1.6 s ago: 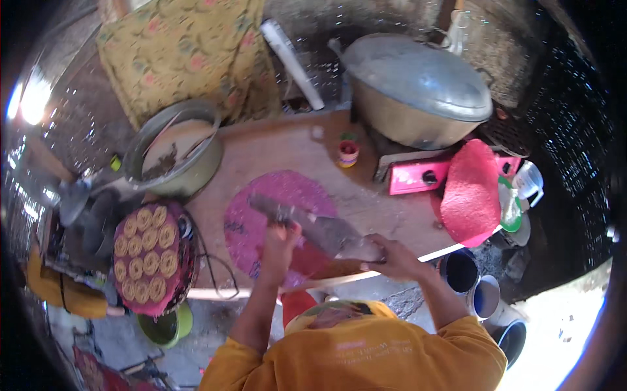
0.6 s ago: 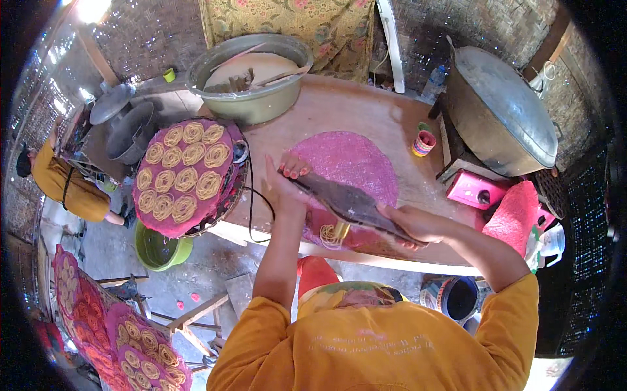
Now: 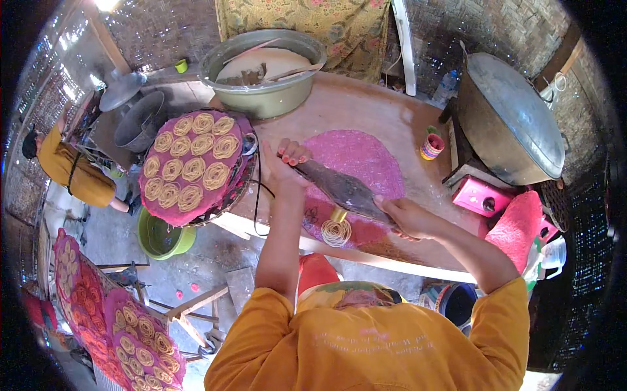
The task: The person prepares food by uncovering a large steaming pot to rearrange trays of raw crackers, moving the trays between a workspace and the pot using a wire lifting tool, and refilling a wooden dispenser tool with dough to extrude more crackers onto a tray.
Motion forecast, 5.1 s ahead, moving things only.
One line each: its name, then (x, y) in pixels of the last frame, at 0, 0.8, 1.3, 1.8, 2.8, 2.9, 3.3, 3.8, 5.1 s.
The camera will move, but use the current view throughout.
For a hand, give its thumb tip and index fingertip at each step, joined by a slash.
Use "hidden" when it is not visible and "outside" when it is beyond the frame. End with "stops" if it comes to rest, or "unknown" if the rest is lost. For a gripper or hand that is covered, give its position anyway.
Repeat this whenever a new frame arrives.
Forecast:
wooden press handle with white plunger: (345, 190) (354, 208) (336, 205) (335, 229) (312, 10) (228, 9) (106, 105) (97, 174) (145, 77)
wooden press handle with brass barrel: (339, 208) (349, 224) hidden hidden (171, 61) (133, 61) (58, 129) (66, 167) (212, 20)
wooden dough spatula: (292, 72) (292, 72) (292, 72) (292, 72) (292, 72) (292, 72) (269, 79) (259, 70) outside
left hand: (262, 140)/(279, 153) (278, 154)/(290, 170) (236, 131)/(251, 153) (358, 257)/(356, 220) (191, 55)/(199, 41) (147, 49)/(154, 36) (71, 108)/(66, 106) (80, 158)/(74, 156) (222, 22)/(215, 12)
right hand: (378, 198)/(390, 230) (389, 206)/(355, 228) (349, 236)/(349, 228) (398, 238)/(393, 224) outside outside (291, 77)/(284, 74) (269, 63)/(270, 65) outside

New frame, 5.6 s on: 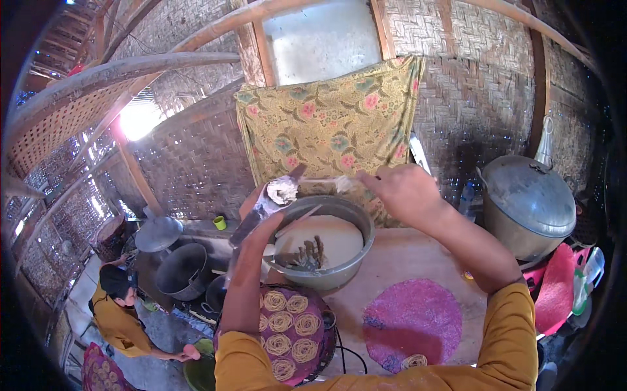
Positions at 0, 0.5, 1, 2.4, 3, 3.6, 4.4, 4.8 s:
wooden press handle with white plunger: (243, 233) (230, 248) (232, 254) (319, 269) (465, 280) (508, 320) (459, 317) (468, 316)
wooden press handle with brass barrel: (277, 195) (285, 203) (269, 198) (250, 209) (407, 308) (466, 349) (447, 331) (455, 331)
wooden dough spatula: (345, 182) (335, 186) (333, 195) (350, 249) stops
left hand: (289, 196)/(278, 184) (292, 205)/(280, 193) (285, 206)/(274, 190) (262, 207)/(263, 202) (420, 326)/(418, 308) (470, 366)/(482, 314) (406, 281)/(419, 278) (406, 279)/(422, 277)
right hand: (382, 189)/(363, 176) (370, 195)/(354, 186) (364, 201)/(349, 192) (341, 251)/(307, 275) (465, 306)/(476, 264) (522, 355)/(476, 381) (481, 334)/(474, 347) (490, 335)/(485, 349)

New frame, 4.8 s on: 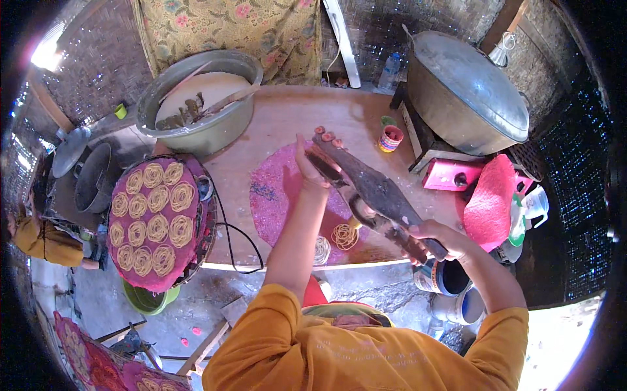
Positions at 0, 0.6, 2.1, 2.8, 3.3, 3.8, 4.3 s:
wooden press handle with white plunger: (380, 194) (365, 201) (375, 173) (379, 150) (375, 157) (350, 133) (345, 126)
wooden press handle with brass barrel: (362, 212) (352, 214) (366, 188) (370, 165) (367, 171) (345, 148) (340, 140)
left hand: (297, 133)/(316, 132) (296, 140)/(312, 143) (312, 118)/(323, 125) (307, 101)/(317, 107) (309, 111)/(319, 118) (285, 93)/(294, 98) (277, 90)/(285, 94)
right hand: (412, 229)/(406, 247) (396, 234)/(390, 246) (406, 200)/(400, 211) (406, 163)/(405, 186) (400, 170)/(401, 192) (376, 140)/(374, 159) (372, 133)/(371, 152)

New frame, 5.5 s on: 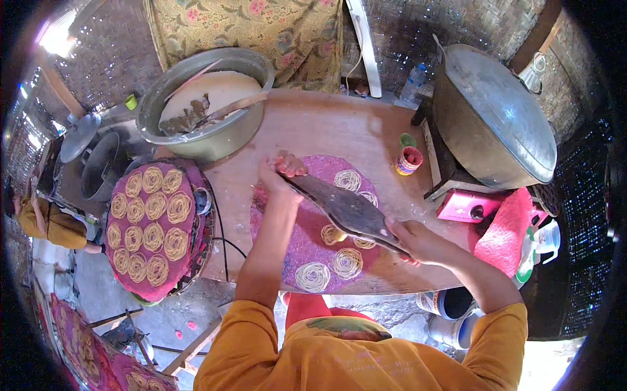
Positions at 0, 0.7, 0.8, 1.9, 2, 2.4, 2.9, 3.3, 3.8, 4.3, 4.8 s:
wooden press handle with white plunger: (351, 210) (345, 205) (346, 206) (201, 291) (201, 288) (259, 296) (292, 370) (354, 157) (56, 114) (61, 188) (70, 160)
wooden press handle with brass barrel: (342, 228) (338, 219) (339, 220) hidden hidden (251, 311) (337, 274) (194, 182) hidden (32, 188) (79, 114)
wooden dough spatula: (238, 105) (238, 105) (238, 105) (238, 105) (238, 105) (238, 105) (238, 105) (238, 105) (210, 117) (200, 89) (214, 102)
left hand: (263, 148)/(275, 161) (265, 147)/(275, 162) (260, 143)/(272, 158) (221, 292)/(209, 280) (223, 291)/(210, 278) (280, 296)/(277, 281) (342, 294)/(356, 275) (201, 203)/(202, 173) unknown
right hand: (388, 216)/(391, 251) (380, 217)/(384, 234) (378, 215)/(381, 231) (350, 264)/(342, 264) (354, 263)/(345, 262) (349, 305)/(341, 286) (304, 390)/(238, 379) outside (221, 98)/(223, 86) (214, 77)/(215, 79) (229, 96)/(228, 97)

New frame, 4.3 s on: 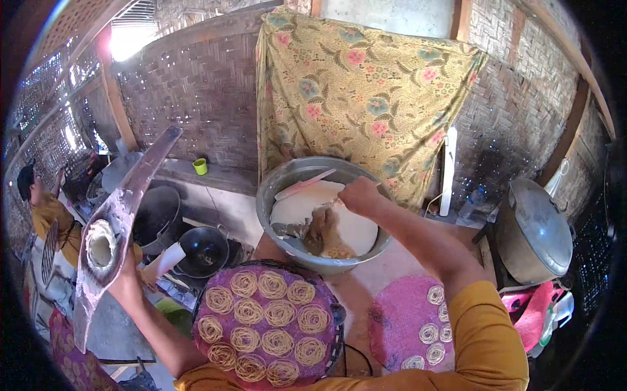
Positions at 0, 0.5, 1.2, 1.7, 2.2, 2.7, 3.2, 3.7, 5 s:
wooden press handle with white plunger: (157, 269) (188, 248) (244, 211) (270, 221) (251, 208) (246, 185) (234, 197) (349, 236) (476, 304)
wooden press handle with brass barrel: (102, 246) (226, 204) (336, 182) (346, 151) (319, 148) (338, 170) (323, 174) (243, 134) (455, 339)
wooden dough spatula: (331, 205) (334, 217) (373, 179) (373, 130) (370, 181) (388, 187) (376, 191) (385, 234) (385, 234)
left hand: (122, 240)/(100, 229) (239, 207)/(224, 190) (345, 193)/(332, 174) (358, 155)/(344, 141) (334, 156)/(326, 138) (343, 177)/(332, 161) (335, 180)/(322, 164) (257, 127)/(259, 124) (463, 337)/(454, 293)
right hand: (350, 199)/(348, 200) (353, 217)/(349, 216) (395, 199)/(390, 183) (381, 181)/(385, 150) (388, 213)/(382, 190) (417, 210)/(394, 186) (406, 211)/(383, 191) (369, 229)/(340, 235) (502, 340)/(472, 344)

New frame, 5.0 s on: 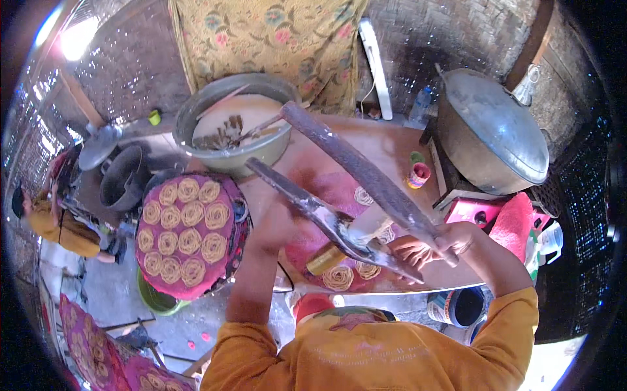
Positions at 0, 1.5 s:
wooden press handle with white plunger: (380, 190) (344, 219)
left hand: (319, 217)/(316, 163) (267, 182)/(274, 187)
right hand: (427, 247)/(392, 250) (370, 243)/(378, 248)

